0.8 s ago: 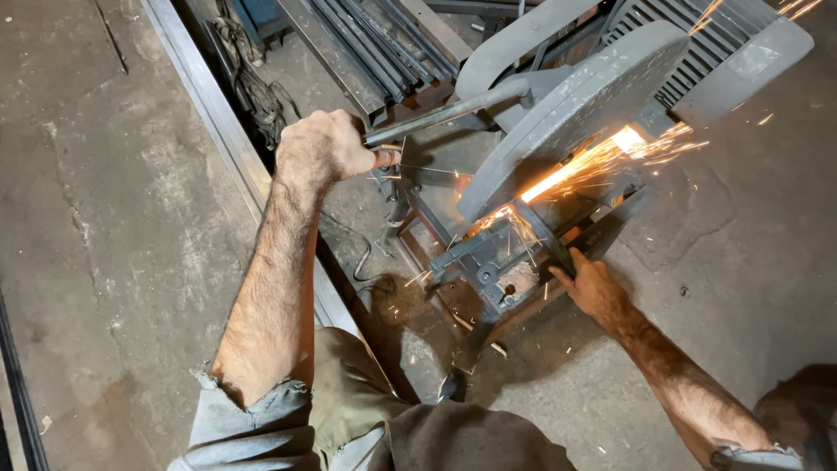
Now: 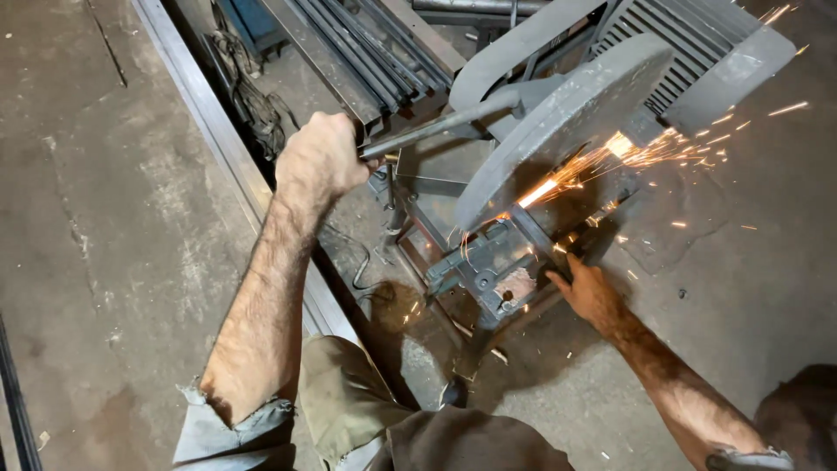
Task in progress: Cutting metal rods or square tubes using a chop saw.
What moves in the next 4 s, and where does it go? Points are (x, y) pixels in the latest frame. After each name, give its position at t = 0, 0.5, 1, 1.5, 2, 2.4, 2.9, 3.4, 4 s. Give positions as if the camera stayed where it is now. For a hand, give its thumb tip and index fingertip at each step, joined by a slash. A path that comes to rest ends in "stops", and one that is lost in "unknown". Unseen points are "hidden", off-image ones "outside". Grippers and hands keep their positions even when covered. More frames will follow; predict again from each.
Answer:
left hand: (359, 169)/(340, 156) (363, 167)/(336, 159) (383, 171)/(341, 158) (387, 173)/(338, 166) (385, 173)/(339, 163) (366, 172)/(339, 168) (386, 171)/(340, 163) (368, 169)/(336, 166) (364, 168)/(341, 163)

